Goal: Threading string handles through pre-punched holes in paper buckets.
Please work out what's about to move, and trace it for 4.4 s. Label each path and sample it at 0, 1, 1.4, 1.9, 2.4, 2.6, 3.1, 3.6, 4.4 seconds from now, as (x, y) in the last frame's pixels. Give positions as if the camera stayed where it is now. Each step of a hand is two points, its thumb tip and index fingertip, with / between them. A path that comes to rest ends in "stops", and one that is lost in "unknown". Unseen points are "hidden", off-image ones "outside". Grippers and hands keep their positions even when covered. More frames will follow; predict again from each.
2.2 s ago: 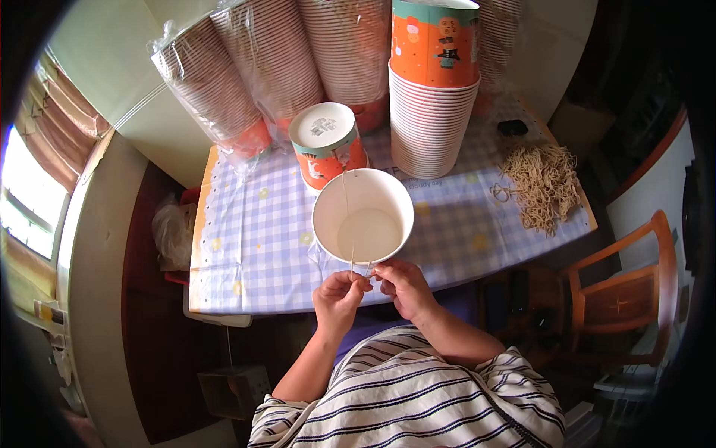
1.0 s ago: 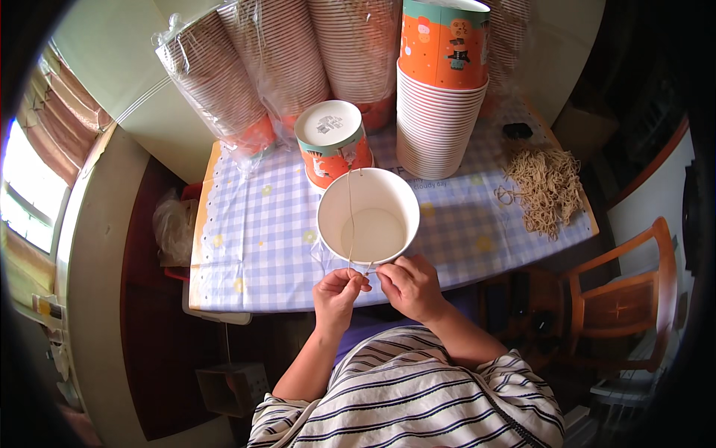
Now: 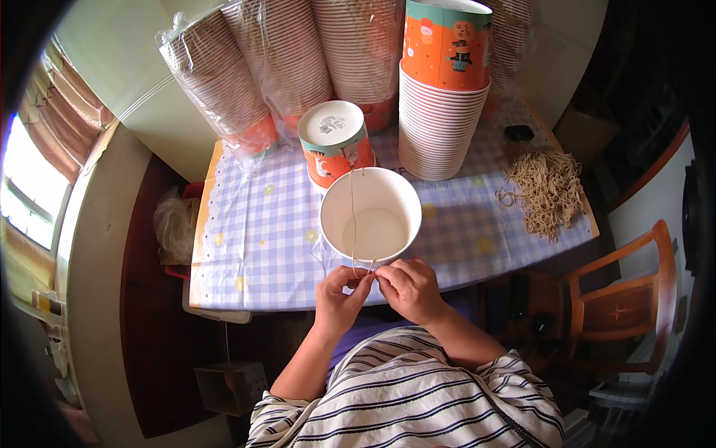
tan string handle: (355, 251) (353, 250) (354, 251) (344, 248) (350, 251) (350, 250) (360, 249) (394, 197) (390, 258)
left hand: (370, 277)/(367, 274) (359, 274)/(361, 274) (358, 275)/(358, 275) (345, 273)/(345, 274) (356, 284)/(353, 285) (358, 288)/(354, 288) (364, 289)/(359, 286) (363, 273)/(372, 251) (364, 262)/(377, 252)
right hand: (380, 279)/(380, 271) (379, 278)/(380, 271) (379, 276)/(378, 274) (377, 280)/(379, 270) (368, 286)/(365, 281) (376, 279)/(371, 274) (390, 265)/(389, 252) (418, 225)/(411, 220) (406, 275)/(402, 260)

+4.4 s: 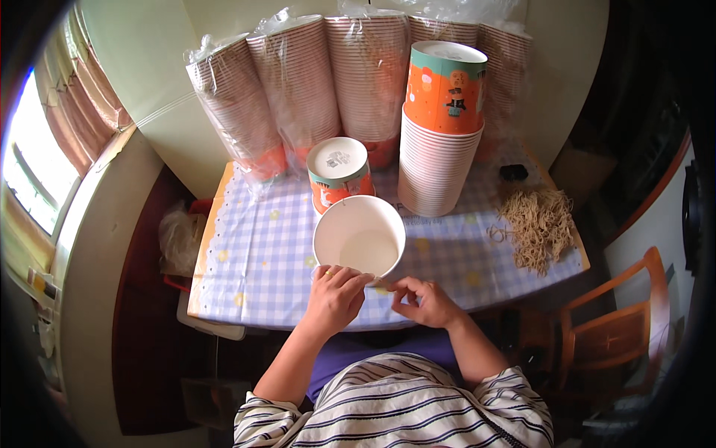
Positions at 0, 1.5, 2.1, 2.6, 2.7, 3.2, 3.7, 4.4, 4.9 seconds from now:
orange and teal paper bucket: (359, 240) (368, 233) (368, 232) (371, 232) (370, 232) (372, 232) (377, 232) (375, 232) (357, 255)
left hand: (358, 287)/(371, 278) (380, 276)/(391, 267) (375, 273)/(380, 263) (372, 276)/(383, 258) (372, 277)/(383, 258) (374, 273)/(384, 258) (379, 278)/(387, 263) (375, 278)/(384, 268) (321, 270)/(328, 252)
right hand: (397, 302)/(394, 287) (384, 283)/(385, 280) (387, 283)/(389, 280) (382, 288)/(385, 284) (381, 287)/(383, 284) (385, 282)/(385, 281) (384, 283)/(384, 279) (382, 283)/(383, 280) (411, 261)/(412, 254)

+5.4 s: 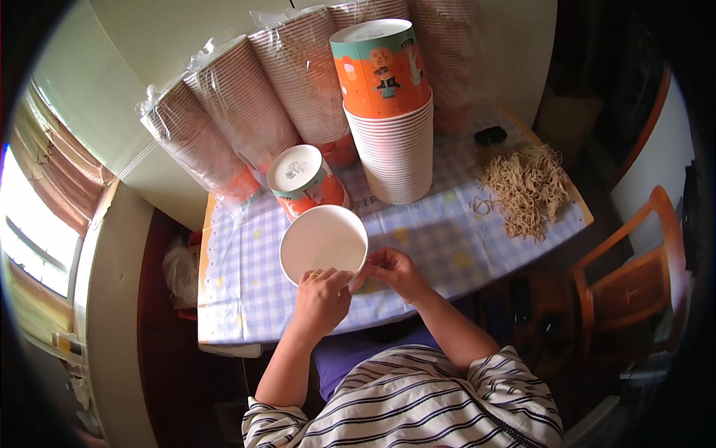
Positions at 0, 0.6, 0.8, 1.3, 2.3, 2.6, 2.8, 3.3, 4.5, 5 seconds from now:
orange and teal paper bucket: (324, 245) (322, 245) (327, 238) (327, 239) (326, 241) (345, 233) (346, 227) (291, 146) (305, 185) (307, 185)
tan string handle: hidden (360, 271) (361, 271) hidden hidden hidden hidden (325, 209) stops
left hand: (346, 287)/(349, 279) (359, 274)/(354, 269) (358, 273)/(353, 270) (360, 272)/(358, 259) (332, 280)/(331, 275) (344, 274)/(341, 268) (340, 282)/(334, 275) (298, 257)/(296, 252) (308, 259)/(307, 256) (309, 260)/(306, 257)
right hand: (365, 266)/(365, 260) (359, 274)/(363, 271) (360, 273)/(365, 269) (361, 272)/(363, 268) (374, 295)/(387, 273) (370, 287)/(386, 260) (389, 263)/(395, 254) (360, 128)/(355, 127) (319, 168)/(321, 166) (322, 170)/(324, 168)

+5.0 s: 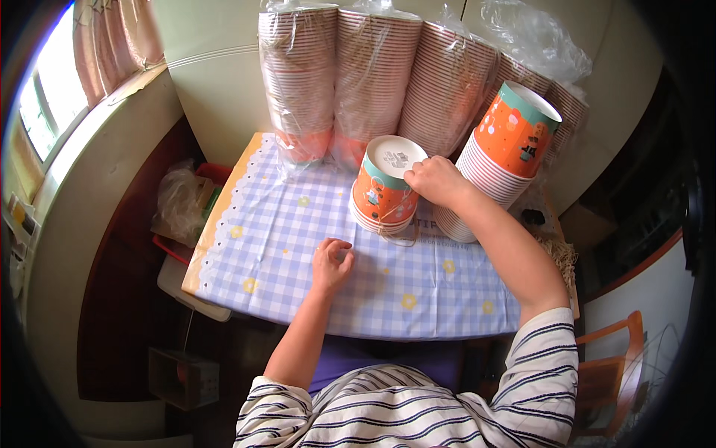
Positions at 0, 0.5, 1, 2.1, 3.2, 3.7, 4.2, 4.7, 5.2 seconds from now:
left hand: (350, 253)/(347, 248) (349, 252)/(347, 248) (349, 252)/(346, 248) (347, 249)/(344, 245) (348, 246)/(345, 245) (348, 251)/(344, 247) (347, 252)/(344, 246) (337, 231)/(334, 220) (369, 213)/(354, 185)
right hand: (416, 178)/(419, 178) (419, 174)/(421, 174) (417, 180)/(420, 179) (420, 286)/(424, 276) (421, 285)/(422, 280) (438, 411)/(412, 409) outside (469, 350)/(445, 359) (404, 224)/(422, 190)

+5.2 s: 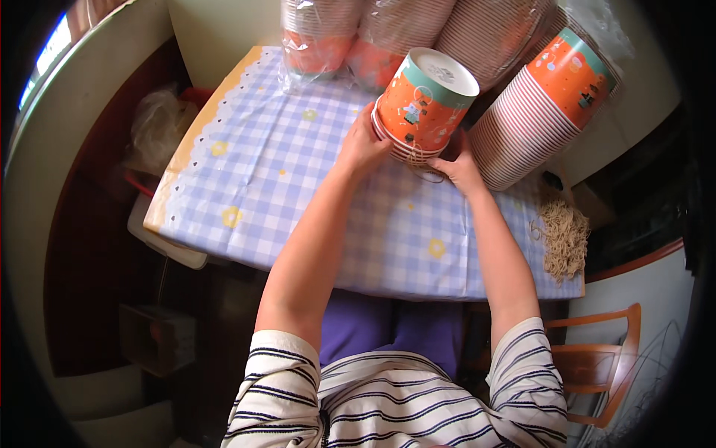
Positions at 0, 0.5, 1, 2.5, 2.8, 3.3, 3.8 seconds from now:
left hand: (390, 138)/(373, 104) (386, 133)/(380, 103) (399, 140)/(375, 103) (378, 139)/(370, 109) stops
right hand: (427, 159)/(449, 124) (430, 150)/(436, 121) (434, 143)/(434, 124) (435, 167)/(433, 160) (433, 170)/(435, 166) (434, 161)/(436, 159) (478, 147)/(482, 146)

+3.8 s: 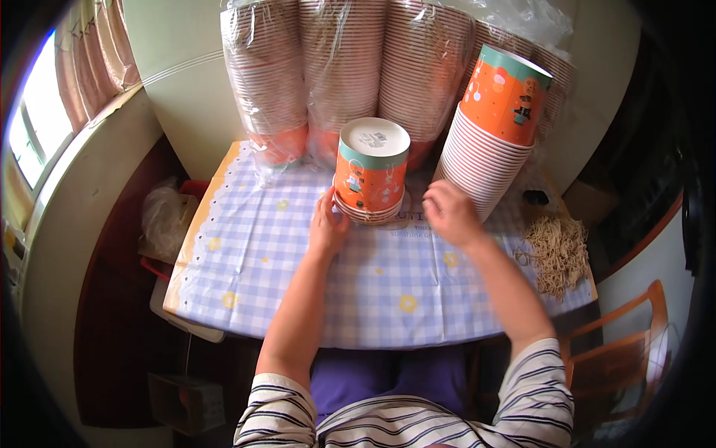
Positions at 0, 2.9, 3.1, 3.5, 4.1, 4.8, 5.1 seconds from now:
orange and teal paper bucket: (506, 96) (506, 96) (453, 258) (451, 258) (446, 263) stops
left hand: (345, 215)/(331, 188) (382, 234)/(390, 232) (380, 234)/(388, 231) (378, 231)/(389, 230) (381, 227)/(387, 229) stops
right hand: (430, 200)/(433, 198) (497, 241)/(493, 233) (474, 227)/(469, 217) (482, 247)/(480, 233) (524, 251)/(527, 250) (513, 246)/(514, 247) (526, 232)/(525, 232)

